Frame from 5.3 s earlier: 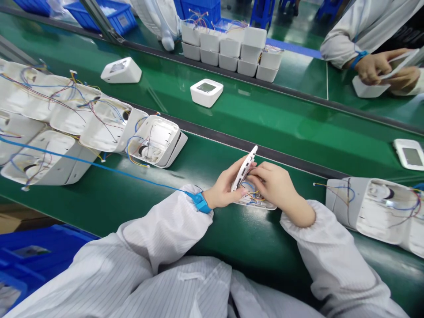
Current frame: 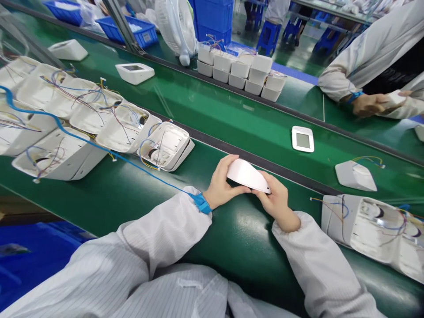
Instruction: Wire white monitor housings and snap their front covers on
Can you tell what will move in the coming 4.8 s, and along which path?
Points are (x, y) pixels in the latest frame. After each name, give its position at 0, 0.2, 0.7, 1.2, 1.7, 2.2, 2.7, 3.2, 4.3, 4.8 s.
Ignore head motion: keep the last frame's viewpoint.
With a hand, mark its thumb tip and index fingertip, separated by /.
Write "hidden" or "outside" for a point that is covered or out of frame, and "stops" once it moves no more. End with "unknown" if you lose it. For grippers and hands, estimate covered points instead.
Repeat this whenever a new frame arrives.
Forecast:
white front cover with screen: (246, 185) (243, 186) (235, 157) (229, 113) (237, 101) stops
white wired monitor housing: (248, 174) (243, 175) (248, 165) (233, 120) (236, 108) stops
white front cover with screen: (303, 139) (303, 139) (303, 139) (303, 139) (274, 140) (242, 180) (242, 172) (243, 172) (273, 187) (275, 193)
white wired monitor housing: (356, 176) (356, 176) (356, 176) (356, 176) (356, 176) (322, 159) (318, 154) (270, 207) (284, 215) (284, 215)
left hand: (251, 191)/(239, 157) (253, 190)/(237, 160) (248, 178)/(242, 152) (247, 180)/(252, 174) (248, 178)/(252, 174) (241, 180)/(250, 170) (232, 167)/(243, 163) (232, 178)/(237, 163) (252, 196)/(260, 182) (252, 203)/(259, 186)
right hand: (252, 188)/(254, 172) (251, 189)/(253, 174) (278, 163)/(274, 164) (259, 132)/(260, 134) (284, 151)/(294, 141) (291, 158)/(307, 148) (292, 157)/(300, 153) (279, 196)/(285, 211) (265, 189)/(265, 198) (258, 192)/(264, 204)

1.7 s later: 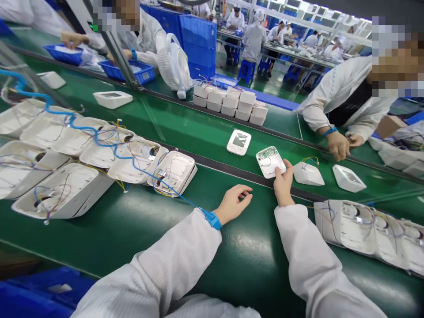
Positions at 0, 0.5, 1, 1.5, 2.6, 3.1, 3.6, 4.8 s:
white front cover with screen: (270, 162) (259, 198) (259, 193) (265, 192) (282, 201) (282, 205) (279, 205) (289, 207)
white wired monitor housing: (308, 174) (307, 172) (303, 169) (275, 218) (290, 222) stops
left hand: (252, 194)/(253, 190) (247, 197)/(251, 187) (237, 186)/(245, 181) (239, 197)/(241, 183) (258, 210)/(262, 197) (259, 216)/(261, 201) (258, 215)/(260, 206) (261, 215)/(264, 205)
right hand: (277, 167)/(283, 158) (283, 173)/(294, 163) (283, 172)/(289, 167) (280, 208)/(286, 221) (268, 203)/(269, 211) (263, 206)/(269, 216) (263, 206)/(266, 214) (265, 207)/(266, 188)

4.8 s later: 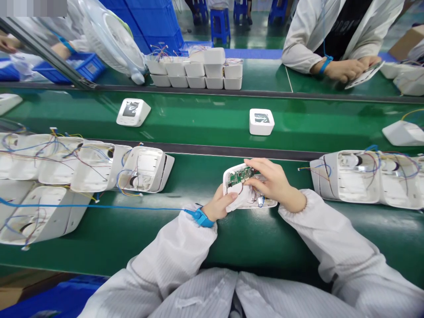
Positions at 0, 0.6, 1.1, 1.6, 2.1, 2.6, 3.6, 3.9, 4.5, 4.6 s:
white front cover with screen: (240, 184) (240, 183) (245, 169) (243, 178) (231, 176) (231, 176) (235, 175) (236, 176) (241, 178) (241, 177)
left hand: (239, 193)/(247, 180) (240, 191)/(249, 181) (216, 176)/(233, 164) (251, 191)/(242, 163) (239, 200)/(237, 168) (238, 201)/(231, 164) (240, 198)/(241, 168) (239, 199)/(241, 169) (244, 202)/(245, 167) (243, 201)/(243, 167)
right hand: (244, 182)/(241, 162) (244, 179)/(243, 162) (254, 172)/(253, 173) (248, 178)/(241, 169) (248, 183)/(249, 186) (242, 180)/(242, 180) (243, 180)/(241, 184) stops

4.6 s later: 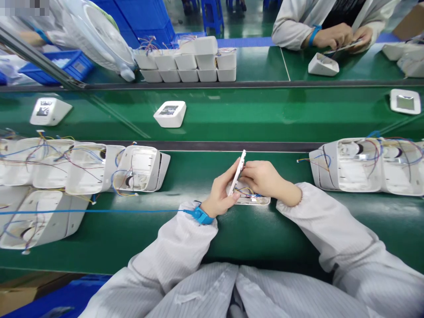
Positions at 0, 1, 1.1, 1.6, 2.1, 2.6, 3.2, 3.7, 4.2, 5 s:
white front cover with screen: (237, 172) (232, 169) (232, 169) (234, 169) (237, 172) (250, 183) (255, 190) (256, 190) (254, 187) (267, 201)
white wired monitor housing: (250, 193) (250, 193) (250, 193) (250, 193) (250, 193) (250, 193) (255, 199) (257, 199) (266, 213) (278, 241)
left hand: (240, 196)/(240, 161) (238, 191)/(233, 158) (237, 191)/(234, 159) (239, 193)/(236, 159) (244, 196)/(237, 159) (250, 203)/(253, 168) (256, 218)/(258, 175) (256, 209)/(254, 174) (256, 208)/(246, 163) (269, 222)/(257, 177)
right hand: (241, 176)/(241, 180) (248, 173)/(247, 173) (247, 171)/(247, 172) (247, 188)/(244, 190) (245, 180)/(245, 182) (251, 177)/(247, 177) (241, 165)/(238, 166) (243, 162)/(244, 170) (242, 161)/(240, 164) (277, 167)/(267, 165)

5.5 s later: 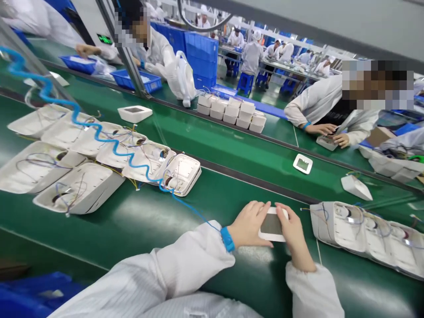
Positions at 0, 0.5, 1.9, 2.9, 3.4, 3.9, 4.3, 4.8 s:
white front cover with screen: (273, 224) (253, 221) (282, 205) (274, 203) (274, 191) (215, 143) stops
white wired monitor housing: (273, 231) (262, 211) (273, 199) (272, 201) (274, 196) (215, 147) stops
white front cover with screen: (303, 163) (303, 163) (303, 163) (303, 163) (303, 163) (303, 163) (240, 139) (233, 169)
left hand: (275, 245)/(271, 205) (265, 214)/(261, 214) (254, 202)/(254, 202) (263, 217)/(257, 195) (260, 214)/(256, 190) (255, 208)/(254, 193) (256, 207)/(259, 200) (231, 179)/(240, 180)
right hand: (279, 209)/(276, 206) (275, 206)/(272, 201) (283, 205)/(272, 196) (262, 215)/(263, 204) (283, 201)/(283, 195) (242, 167)/(244, 165) (248, 144)/(251, 147) (244, 186)/(247, 186)

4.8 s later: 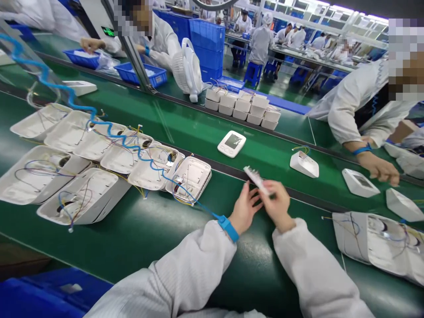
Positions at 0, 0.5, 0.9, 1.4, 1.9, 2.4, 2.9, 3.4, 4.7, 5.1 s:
white front cover with screen: (257, 181) (278, 208) (282, 211) hidden outside (382, 287) (364, 274) (356, 273) (357, 277) (362, 278)
white wired monitor housing: (305, 164) (299, 162) (291, 180) (318, 291) (323, 279) stops
left hand: (246, 184)/(255, 184) (254, 192)/(262, 191) (249, 187)/(248, 183) (276, 228)/(281, 213) (271, 238)/(276, 218) (276, 242)/(280, 224) (274, 247)/(276, 226) (281, 252)/(281, 228) (283, 257)/(282, 235) (282, 253)/(282, 236)
right hand: (261, 192)/(263, 192) (282, 164)/(290, 158) (290, 190)/(285, 191) (297, 240)/(291, 236) (335, 269)/(311, 277) (296, 256)/(283, 247) (292, 233)/(293, 233) (291, 231)/(288, 235) (288, 245)/(289, 220) (290, 241)/(295, 219)

